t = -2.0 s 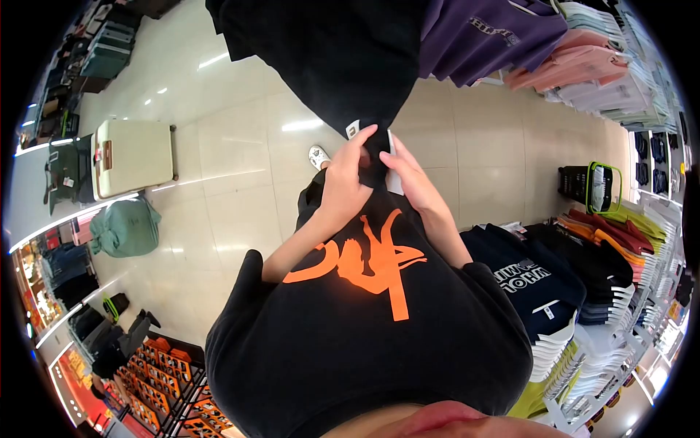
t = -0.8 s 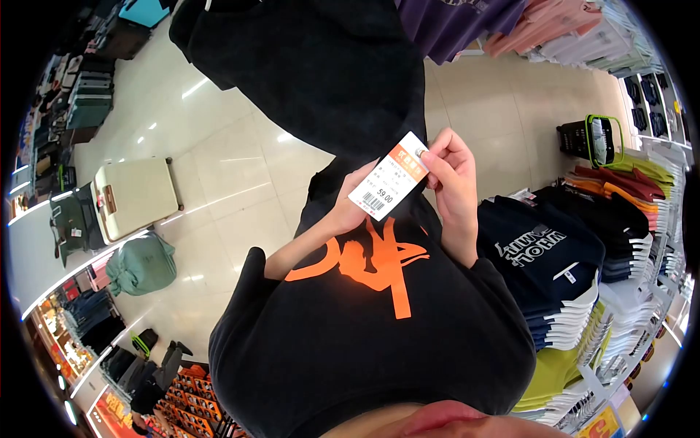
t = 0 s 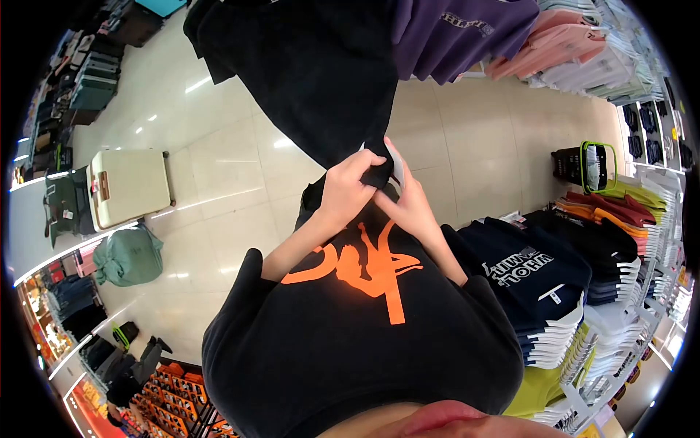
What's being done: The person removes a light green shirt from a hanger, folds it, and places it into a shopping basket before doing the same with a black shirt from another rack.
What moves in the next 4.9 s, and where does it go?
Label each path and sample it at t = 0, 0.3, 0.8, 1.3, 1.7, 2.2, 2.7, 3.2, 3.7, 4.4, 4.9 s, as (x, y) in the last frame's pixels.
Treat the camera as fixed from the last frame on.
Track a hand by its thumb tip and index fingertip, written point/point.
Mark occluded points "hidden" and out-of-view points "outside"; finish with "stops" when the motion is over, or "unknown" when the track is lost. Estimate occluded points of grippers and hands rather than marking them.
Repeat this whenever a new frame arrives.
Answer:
black T-shirt: (312, 68) (308, 71) (324, 83) (323, 108) (295, 118) (250, 155) (271, 81) (283, 63) (253, 25) (253, 18) (242, 30)
left hand: (378, 173)/(378, 160) (381, 180)/(390, 162) (280, 150)/(288, 121) (233, 77)/(229, 65) (205, 89)/(200, 81) (158, 99)/(159, 62) (338, 173)/(341, 158) (356, 175)/(354, 164) (284, 57)/(281, 48) (259, 16)/(252, 9) (252, 15)/(249, 18)
right hand: (379, 193)/(388, 144) (395, 178)/(388, 144) (443, 159)/(442, 138) (468, 121)/(484, 87) (443, 114)/(450, 80) (382, 185)/(369, 178) (333, 150)/(331, 143) (347, 172)/(345, 167) (326, 83)/(324, 74) (272, 2)/outside (257, 19)/(259, 13)

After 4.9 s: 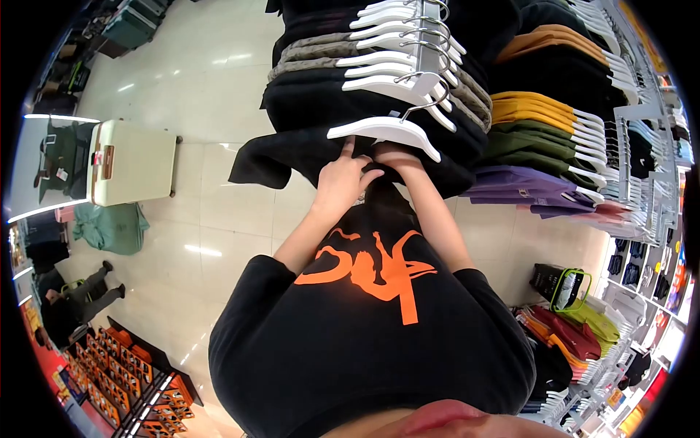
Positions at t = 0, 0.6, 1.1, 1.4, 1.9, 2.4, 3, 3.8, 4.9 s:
black T-shirt: (350, 162) (346, 153) (334, 142) (344, 138) (360, 140) (349, 143) (344, 147) stops
left hand: (377, 171)/(368, 162) (352, 153)/(337, 132) (347, 160)/(355, 146) (342, 145)/(346, 127) (352, 160)/(353, 160) (363, 196)/(363, 174) (358, 200)/(347, 173) (358, 200)/(366, 186) (338, 192)/(339, 187)
right hand: (369, 149)/(369, 129) (400, 132)/(381, 136) (417, 126)/(410, 141) (431, 135)/(421, 136) (434, 150)/(417, 134) (400, 153)/(392, 138) (390, 152)/(379, 140) (380, 153)/(387, 151) (385, 156)/(380, 159)

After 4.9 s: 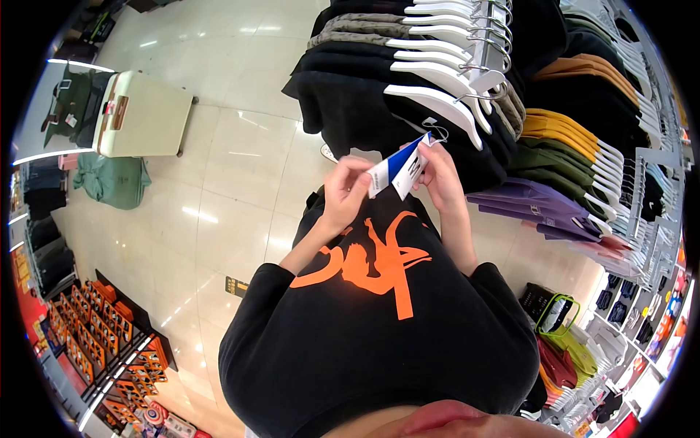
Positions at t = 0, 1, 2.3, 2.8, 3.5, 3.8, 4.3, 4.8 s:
black T-shirt: (383, 129) (399, 135) (415, 155) (422, 156) (469, 218) (496, 258) (498, 333) (504, 366)
white clothes hanger: (440, 101) (440, 101) (444, 109) (464, 125) (530, 234) (541, 270) (537, 347) (529, 391)
left hand: (369, 172)/(371, 168) (399, 150)/(399, 119) (384, 139)/(389, 119) (350, 113)/(349, 103) (441, 251)/(445, 237) (462, 279)/(469, 266) (456, 371)/(473, 356) (454, 362)/(470, 354)
right hand: (422, 146)/(415, 148) (455, 138)/(455, 132) (470, 145)/(473, 138) (494, 161)/(499, 151) (530, 209)/(554, 214) (529, 268)/(544, 264) (524, 342)/(533, 333) (522, 387)/(523, 383)

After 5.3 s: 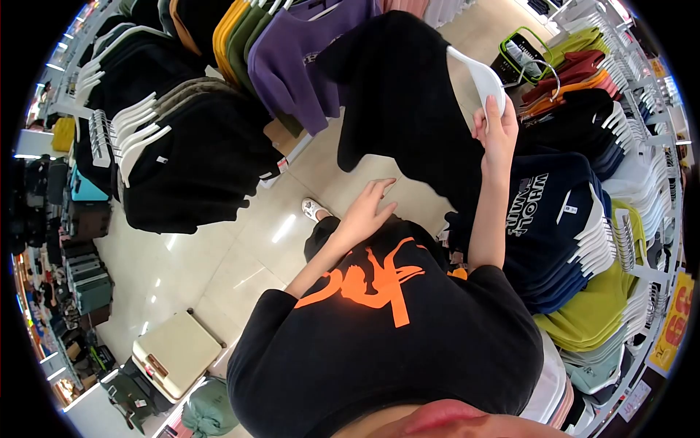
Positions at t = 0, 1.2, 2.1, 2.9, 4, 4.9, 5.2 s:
black T-shirt: (405, 115) (327, 172) (215, 192) (165, 224) (180, 202) (262, 139) (305, 67)
white clothes hanger: (485, 81) (380, 101) (254, 170) (211, 191) (168, 156) stops
left hand: (395, 206)/(394, 181) (250, 192)/(232, 182) (184, 226)/(183, 217) (139, 244)/(137, 233) (188, 203)/(183, 194) (214, 117)/(206, 113) (246, 40)/(238, 42)
right hand: (491, 97)/(487, 87) (382, 100)/(368, 87) (223, 155)/(216, 165) (191, 169)/(190, 162) (130, 160)/(125, 156) (321, 139)/(320, 135) (393, 39)/(394, 44)

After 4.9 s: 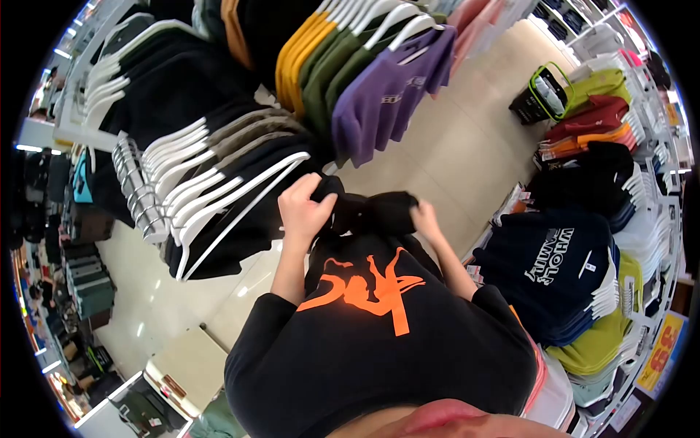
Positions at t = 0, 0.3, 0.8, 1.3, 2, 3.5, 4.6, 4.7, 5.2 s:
black T-shirt: (366, 211) (443, 157) (582, 165) (601, 171) (613, 103) (607, 55) (599, 37) (597, 35) (587, 28)
left hand: (331, 194)/(320, 187) (385, 105)/(369, 102) (528, 109)/(535, 101) (601, 144)/(610, 141) (603, 85)/(608, 83) (593, 37)/(591, 29) (590, 28)/(592, 28) stops
right hand: (411, 206)/(408, 199) (514, 138)/(512, 141) (617, 177)/(611, 172) (608, 178)/(614, 171) (626, 129)/(626, 133) (620, 77)/(621, 82) (613, 49)/(607, 44) (608, 44)/(604, 41) (584, 30)/(591, 30)

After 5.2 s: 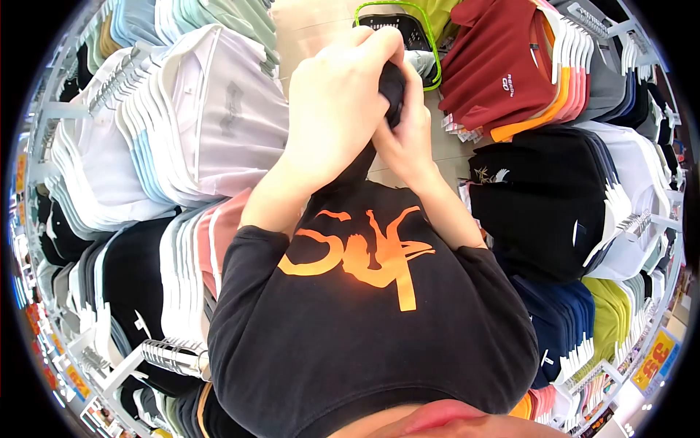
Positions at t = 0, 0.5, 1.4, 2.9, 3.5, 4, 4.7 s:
black T-shirt: (385, 104) (360, 89) (371, 94) outside outside outside outside
left hand: (377, 72)/(386, 57) (361, 28)/(373, 44) (366, 35)/(368, 61) outside outside outside outside
right hand: (377, 105)/(398, 55) (416, 68)/(377, 59) (472, 82)/(425, 74) (340, 17)/(353, 1) outside outside outside

